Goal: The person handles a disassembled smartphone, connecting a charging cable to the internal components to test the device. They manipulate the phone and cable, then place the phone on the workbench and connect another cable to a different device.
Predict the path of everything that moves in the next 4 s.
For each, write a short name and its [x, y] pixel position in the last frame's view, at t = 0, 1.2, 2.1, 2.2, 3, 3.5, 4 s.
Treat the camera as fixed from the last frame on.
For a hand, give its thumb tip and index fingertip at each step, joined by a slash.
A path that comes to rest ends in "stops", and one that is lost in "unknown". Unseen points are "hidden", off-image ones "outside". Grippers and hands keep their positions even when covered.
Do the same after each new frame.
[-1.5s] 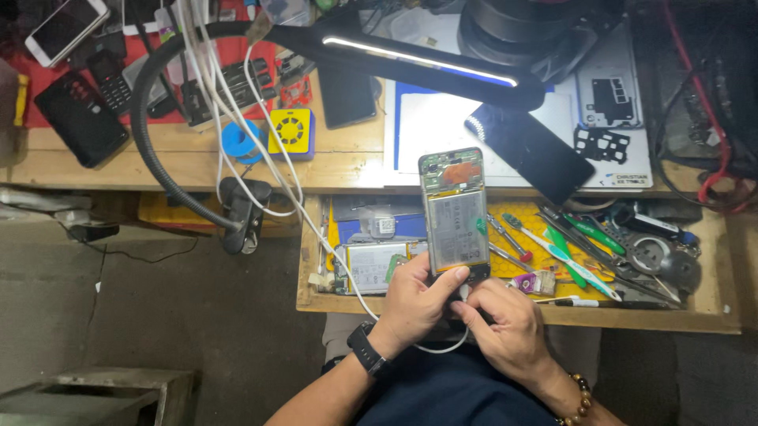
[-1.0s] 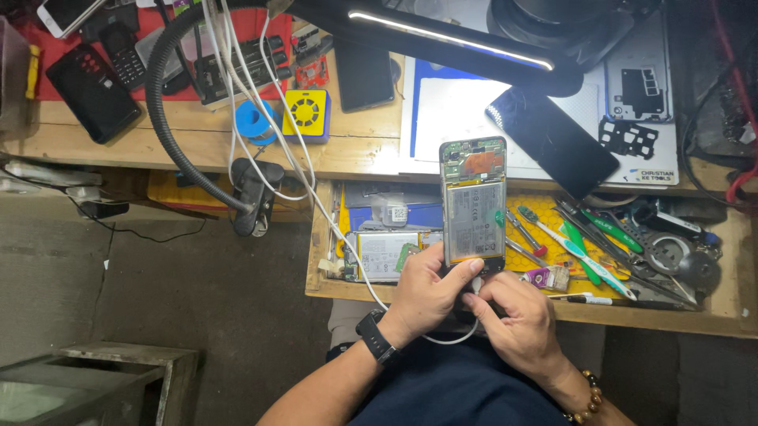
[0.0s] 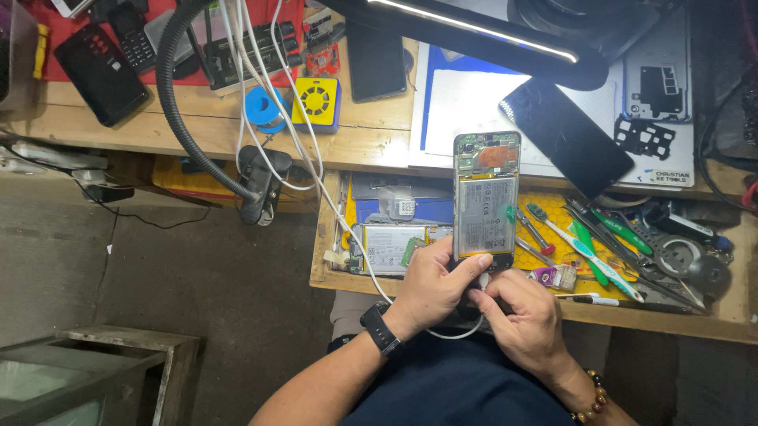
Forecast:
opened smartphone with copper patch and green sticker: [487, 200] [490, 201] [387, 166] [387, 164] [392, 168] stops
white charging cable: [366, 263] [368, 264] [408, 329] stops
small green circuit board: [415, 250] [415, 250] [415, 250] [415, 250] [415, 250] [432, 252] [434, 255]
left hand: [484, 258]/[491, 250] [488, 258]/[492, 250] [406, 222]/[415, 217] [404, 220]/[413, 215] [404, 227]/[415, 218] stops
right hand: [473, 296]/[487, 299] [476, 295]/[489, 299] [473, 297]/[482, 298] [472, 297]/[482, 298] [467, 283]/[471, 270] [444, 278]/[444, 264] [441, 281]/[442, 269]

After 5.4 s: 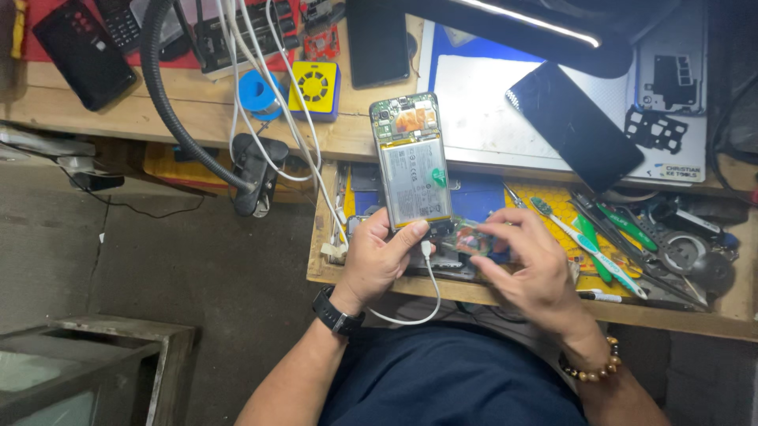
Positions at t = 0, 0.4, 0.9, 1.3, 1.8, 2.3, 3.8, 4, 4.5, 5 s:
opened smartphone with copper patch and green sticker: [412, 167] [411, 171] [415, 174] [417, 178] [415, 179] [423, 179] [428, 181] [444, 184] [465, 188] [466, 187]
white charging cable: [405, 322] [400, 322] [400, 323] [399, 323] [399, 324] [400, 324] [398, 322] [394, 322] [354, 255] [354, 253]
small green circuit board: [467, 238] [488, 168] [485, 133] stops
left hand: [420, 224]/[430, 218] [421, 227]/[430, 221] [424, 229]/[434, 221] [422, 229]/[433, 220] [420, 231]/[431, 221] [426, 232]/[435, 224] [432, 235]/[439, 225] [445, 240]/[454, 230] [469, 243]/[477, 235] [472, 240]/[482, 234]
right hand: [472, 253]/[476, 220] [497, 187]/[507, 163] [512, 163]/[521, 145] [478, 240]/[488, 238] [474, 248]/[485, 247] [476, 244]/[487, 244] [471, 251]/[481, 250] [466, 263]/[472, 257] [466, 276]/[471, 292] [469, 275]/[472, 286]

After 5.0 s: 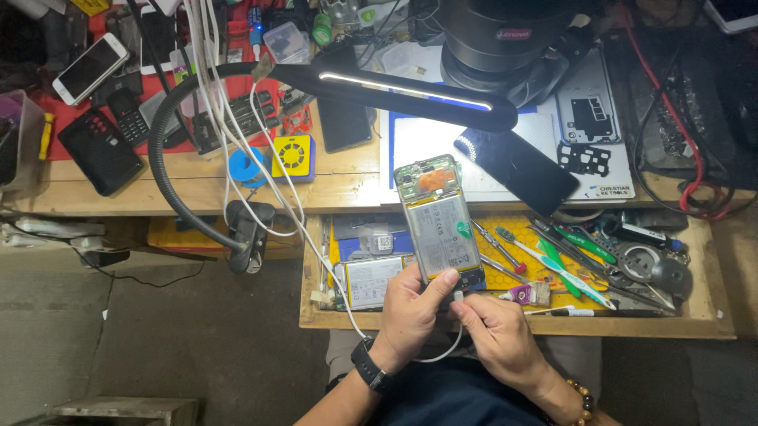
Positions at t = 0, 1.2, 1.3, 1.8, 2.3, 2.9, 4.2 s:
opened smartphone with copper patch and green sticker: [439, 225] [422, 225] [418, 224] [413, 220] [413, 219] [415, 219] [422, 221]
left hand: [451, 273]/[461, 265] [439, 270]/[447, 272] [439, 270]/[446, 272] [437, 265]/[443, 267] [434, 264]/[440, 266] [437, 266]/[445, 269] [445, 267]/[452, 268]
right hand: [456, 307]/[461, 318] [449, 302]/[456, 310] [450, 302]/[455, 306] [450, 298]/[462, 300] [449, 296]/[459, 295] [447, 297]/[455, 293] [452, 292]/[460, 289]

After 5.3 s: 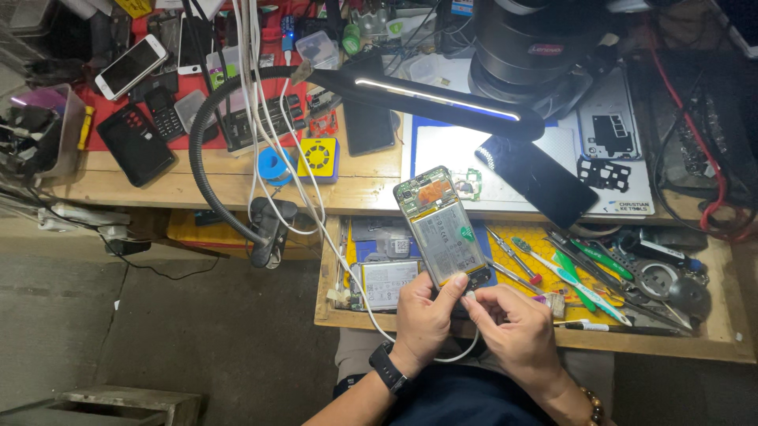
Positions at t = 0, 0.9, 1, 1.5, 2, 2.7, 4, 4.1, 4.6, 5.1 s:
left hand: [461, 278]/[468, 274] [461, 278]/[468, 283] [461, 279]/[468, 284] [462, 278]/[469, 284] [463, 279]/[470, 281] [464, 281]/[473, 278] [470, 286]/[475, 278] [468, 285]/[473, 277] [455, 273]/[463, 275] [467, 300]/[466, 299]
right hand: [471, 302]/[477, 298] [472, 305]/[469, 301] [473, 305]/[469, 301] [473, 302]/[469, 300] [473, 302]/[466, 301] [475, 301]/[469, 302] [478, 301]/[470, 304] [479, 303]/[470, 305] [476, 309]/[483, 300] [497, 259]/[484, 250]

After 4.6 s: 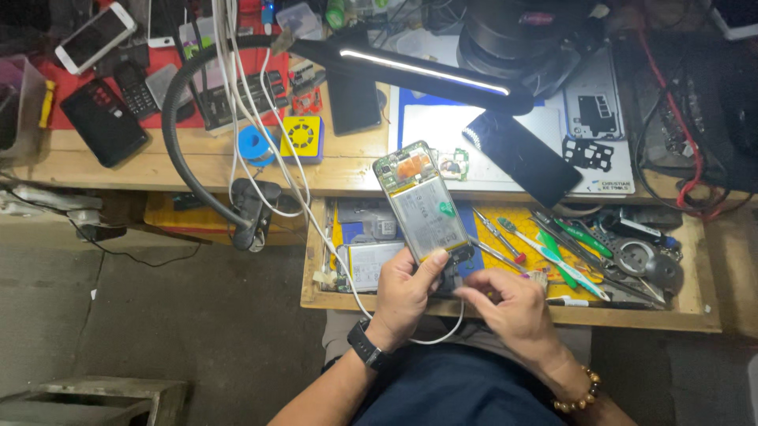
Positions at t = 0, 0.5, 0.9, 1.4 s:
opened smartphone with copper patch and green sticker: [423, 206] [434, 212] [481, 190] [479, 230]
white charging cable: [351, 284] [353, 287] [341, 294] [303, 298]
left hand: [442, 254]/[449, 257] [454, 280]/[452, 279] [404, 356]/[416, 343] [283, 370]/[288, 360]
right hand: [462, 289]/[469, 280] [483, 239]/[470, 231] [520, 225]/[509, 215] [527, 244]/[514, 231]

